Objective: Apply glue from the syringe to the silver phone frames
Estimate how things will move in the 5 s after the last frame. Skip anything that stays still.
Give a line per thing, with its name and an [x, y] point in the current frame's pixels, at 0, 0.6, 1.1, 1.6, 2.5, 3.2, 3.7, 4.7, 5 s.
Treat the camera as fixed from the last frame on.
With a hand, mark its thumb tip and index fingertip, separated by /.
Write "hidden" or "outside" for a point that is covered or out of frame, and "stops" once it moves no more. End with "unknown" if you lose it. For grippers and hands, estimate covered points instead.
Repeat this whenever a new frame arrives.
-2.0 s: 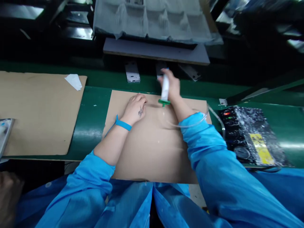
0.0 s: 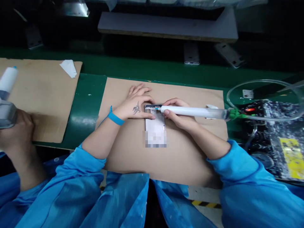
right hand: [162, 110]/[163, 106] [156, 113]/[161, 108] [156, 113]/[160, 108] [156, 113]/[161, 109] [157, 113]/[162, 110] [159, 112]/[164, 109] stops

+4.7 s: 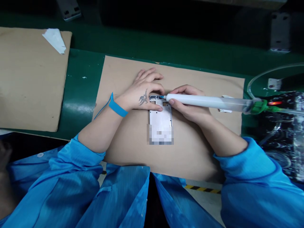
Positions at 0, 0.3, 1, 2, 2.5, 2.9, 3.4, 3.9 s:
white glue syringe: [208, 102] [211, 101] [208, 99] [206, 101] [204, 103] [214, 99] [232, 79] [199, 90]
right hand: [166, 100]/[171, 96] [167, 100]/[172, 96] [168, 97]/[171, 95] [167, 100]/[171, 97] [164, 102]/[169, 97] [174, 96]/[174, 93] [221, 54]/[203, 76] [201, 35]/[194, 43]

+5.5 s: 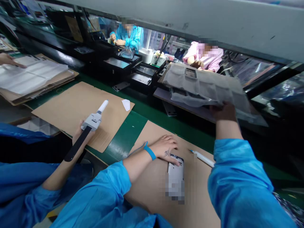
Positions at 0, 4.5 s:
stack of white compartment trays on cardboard: [207, 89] [188, 196]
left hand: [183, 169]/[179, 152] [123, 182]/[118, 161]
right hand: [227, 95]/[221, 97] outside

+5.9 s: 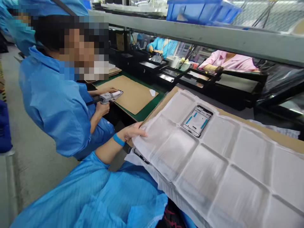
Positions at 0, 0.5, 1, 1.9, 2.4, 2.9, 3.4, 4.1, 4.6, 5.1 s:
stack of white compartment trays on cardboard: hidden [224, 156] [203, 122] [170, 105] [171, 100] [155, 94] [151, 84] [143, 73] hidden hidden

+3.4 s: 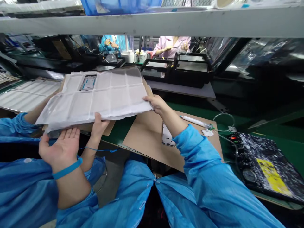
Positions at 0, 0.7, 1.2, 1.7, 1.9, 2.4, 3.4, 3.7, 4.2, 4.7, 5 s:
silver phone frame: hidden [228, 101] [228, 101] [228, 101] [234, 99] [233, 108] [217, 104] [186, 104] [147, 119] [150, 129] [153, 130]
silver phone frame: hidden [171, 93] [171, 93] [171, 93] [171, 93] [171, 93] [171, 93] [176, 95] [186, 99] [191, 102] [197, 106]
stack of white compartment trays on cardboard: [100, 96] [84, 89] hidden hidden hidden hidden hidden hidden hidden hidden hidden
left hand: [53, 128]/[68, 121] [143, 151]/[146, 138] [154, 128]/[154, 125] [156, 115]/[162, 115] [156, 113]/[162, 114] [159, 115]/[163, 115] [159, 112]/[163, 110] [156, 101]/[157, 99] [149, 118]/[151, 110] [151, 117]/[148, 113] [156, 126]/[157, 118]
right hand: [140, 98]/[144, 96] [152, 108]/[153, 110] [190, 111]/[191, 110] [218, 102]/[221, 99] [229, 100]/[239, 97] [225, 110]/[237, 108] [226, 107]/[222, 104] [197, 102]/[190, 100] [179, 99]/[182, 97] [182, 103]/[196, 102] [199, 116]/[210, 106]

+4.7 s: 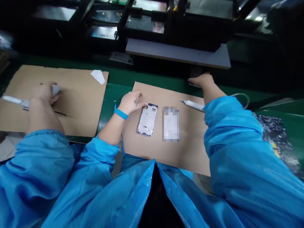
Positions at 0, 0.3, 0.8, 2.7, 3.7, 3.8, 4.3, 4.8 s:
silver phone frame: [171, 124] [171, 124] [171, 124] [171, 124] [171, 124] [171, 124] [171, 124] [159, 124]
silver phone frame: [148, 120] [151, 121] [154, 119] [154, 123] [154, 123] [154, 123] [151, 120] [145, 124]
silver phone frame: [195, 77] [205, 84] [204, 130] [185, 125] [204, 139] [205, 138] [187, 123] [175, 126]
left hand: [147, 106]/[143, 99] [155, 116]/[155, 105] [160, 116]/[155, 104] [167, 114]/[163, 101] [162, 99]/[157, 98] [159, 105]/[156, 99] [160, 117]/[154, 102] [166, 123]/[163, 104]
right hand: [184, 80]/[201, 77] [207, 99]/[220, 84] [199, 144]/[212, 126] [203, 116]/[209, 109] [197, 156]/[202, 148] [203, 155]/[203, 146] [194, 133]/[194, 123] [182, 131]/[180, 121]

